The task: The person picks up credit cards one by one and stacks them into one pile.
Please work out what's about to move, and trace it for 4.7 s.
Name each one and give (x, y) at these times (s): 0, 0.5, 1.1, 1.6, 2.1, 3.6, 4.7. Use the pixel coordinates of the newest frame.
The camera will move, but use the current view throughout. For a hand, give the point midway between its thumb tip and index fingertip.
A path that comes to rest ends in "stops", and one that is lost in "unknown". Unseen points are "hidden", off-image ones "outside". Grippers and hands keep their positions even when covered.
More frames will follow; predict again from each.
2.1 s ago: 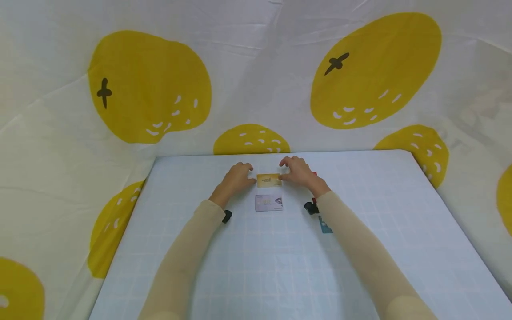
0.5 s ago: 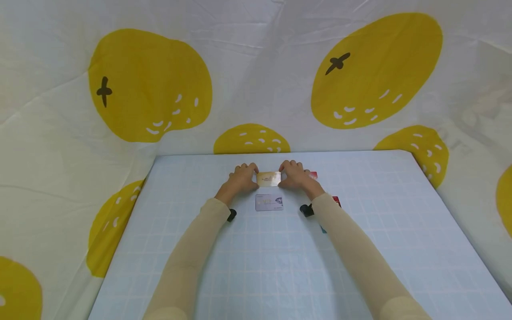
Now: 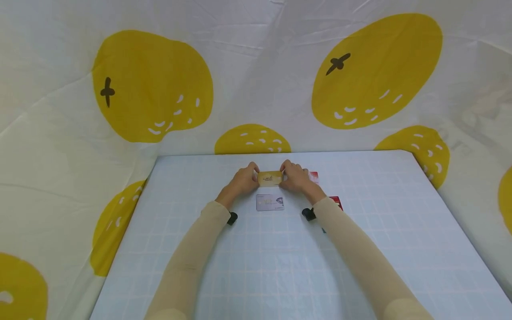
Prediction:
gold credit card: (270, 179) (271, 178) (270, 178) (270, 178) (271, 184) (270, 200) (270, 202)
left hand: (256, 179) (257, 179) (257, 178) (257, 178) (256, 184) (257, 198) (257, 199)
right hand: (280, 178) (281, 178) (281, 176) (282, 176) (283, 182) (282, 195) (281, 197)

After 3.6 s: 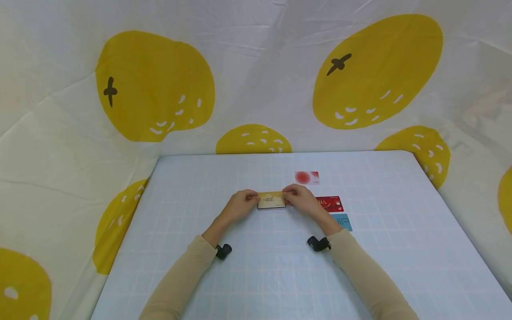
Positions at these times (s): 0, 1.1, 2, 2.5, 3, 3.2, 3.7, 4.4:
left hand: (258, 198) (258, 199) (257, 197) (258, 188) (276, 175) (283, 169) (293, 174) (296, 178)
right hand: (283, 195) (281, 196) (282, 196) (286, 191) (306, 177) (314, 172) (316, 173) (318, 178)

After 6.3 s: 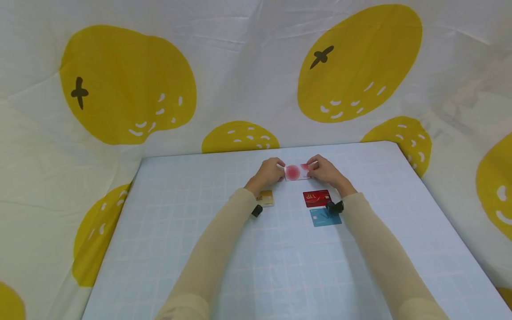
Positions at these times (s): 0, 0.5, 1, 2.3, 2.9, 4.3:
white card with red circle: (297, 172) (293, 172) (282, 178) (260, 198) stops
left hand: (284, 170) (279, 168) (266, 174) (245, 194) stops
right hand: (308, 168) (306, 167) (295, 171) (271, 193) (270, 194) (276, 191)

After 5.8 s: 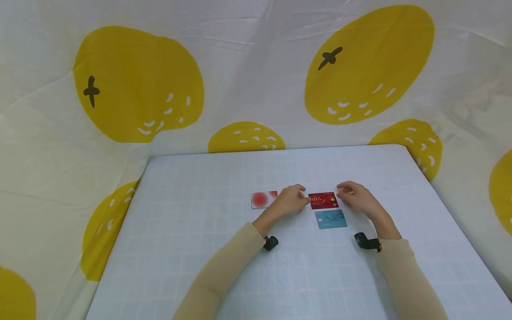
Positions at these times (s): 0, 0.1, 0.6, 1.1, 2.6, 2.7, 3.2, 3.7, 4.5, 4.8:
dark red VIP card: (323, 200) (323, 200) (323, 200) (323, 200) (323, 199) (323, 199) (320, 194) (303, 190) (269, 195) (265, 196)
left hand: (309, 196) (310, 197) (312, 201) (312, 202) (312, 200) (312, 199) (307, 190) (290, 185) (256, 189) (253, 191)
right hand: (338, 191) (338, 193) (335, 198) (335, 199) (337, 195) (337, 195) (334, 190) (318, 185) (285, 189) (280, 190)

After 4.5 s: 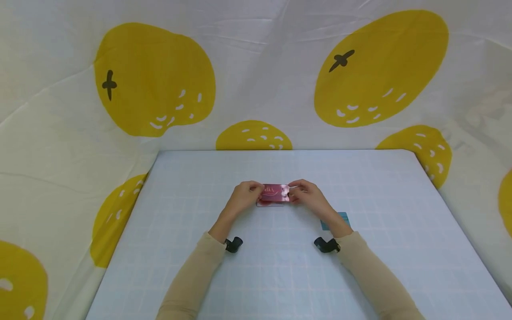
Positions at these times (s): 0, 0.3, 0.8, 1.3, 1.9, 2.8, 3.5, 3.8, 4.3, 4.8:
left hand: (262, 188) (259, 189) (256, 190) (257, 192) (257, 193) (253, 191) (287, 205) (305, 209) (325, 220) (325, 224)
right hand: (291, 188) (286, 189) (283, 191) (282, 192) (282, 193) (287, 193) (310, 199) (322, 204) (340, 214) (347, 222)

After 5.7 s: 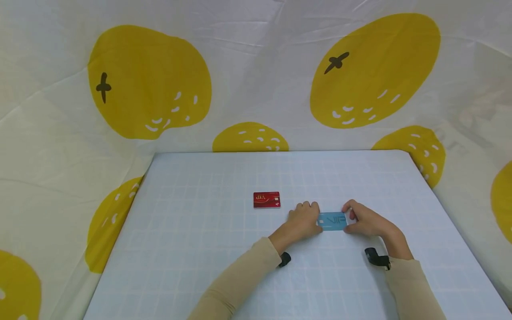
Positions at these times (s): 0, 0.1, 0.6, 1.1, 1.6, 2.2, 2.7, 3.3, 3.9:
blue VIP card: (332, 221) (332, 221) (332, 221) (332, 222) (331, 220) (326, 214) (317, 210) (287, 200) (267, 197)
left hand: (319, 224) (320, 224) (320, 224) (319, 223) (321, 218) (317, 213) (308, 210) (280, 200) (261, 193)
right hand: (345, 223) (345, 222) (346, 220) (346, 220) (345, 217) (340, 209) (332, 205) (306, 195) (289, 193)

